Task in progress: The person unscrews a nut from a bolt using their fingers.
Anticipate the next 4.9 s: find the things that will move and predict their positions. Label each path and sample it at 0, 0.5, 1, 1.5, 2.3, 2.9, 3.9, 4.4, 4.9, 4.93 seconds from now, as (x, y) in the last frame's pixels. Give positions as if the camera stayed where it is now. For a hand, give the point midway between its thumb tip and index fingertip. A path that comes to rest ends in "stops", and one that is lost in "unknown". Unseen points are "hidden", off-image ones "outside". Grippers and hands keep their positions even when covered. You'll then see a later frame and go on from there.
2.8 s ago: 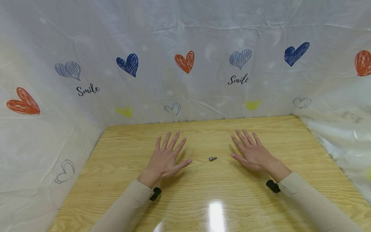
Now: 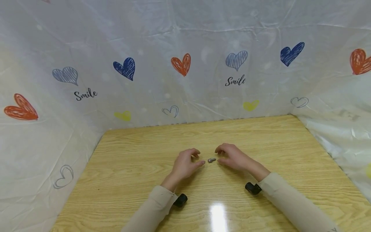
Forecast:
left hand: (191, 156) (196, 158) (199, 160) (198, 159) stops
right hand: (205, 155) (202, 157) (201, 161) (201, 160) (201, 159) (198, 158) stops

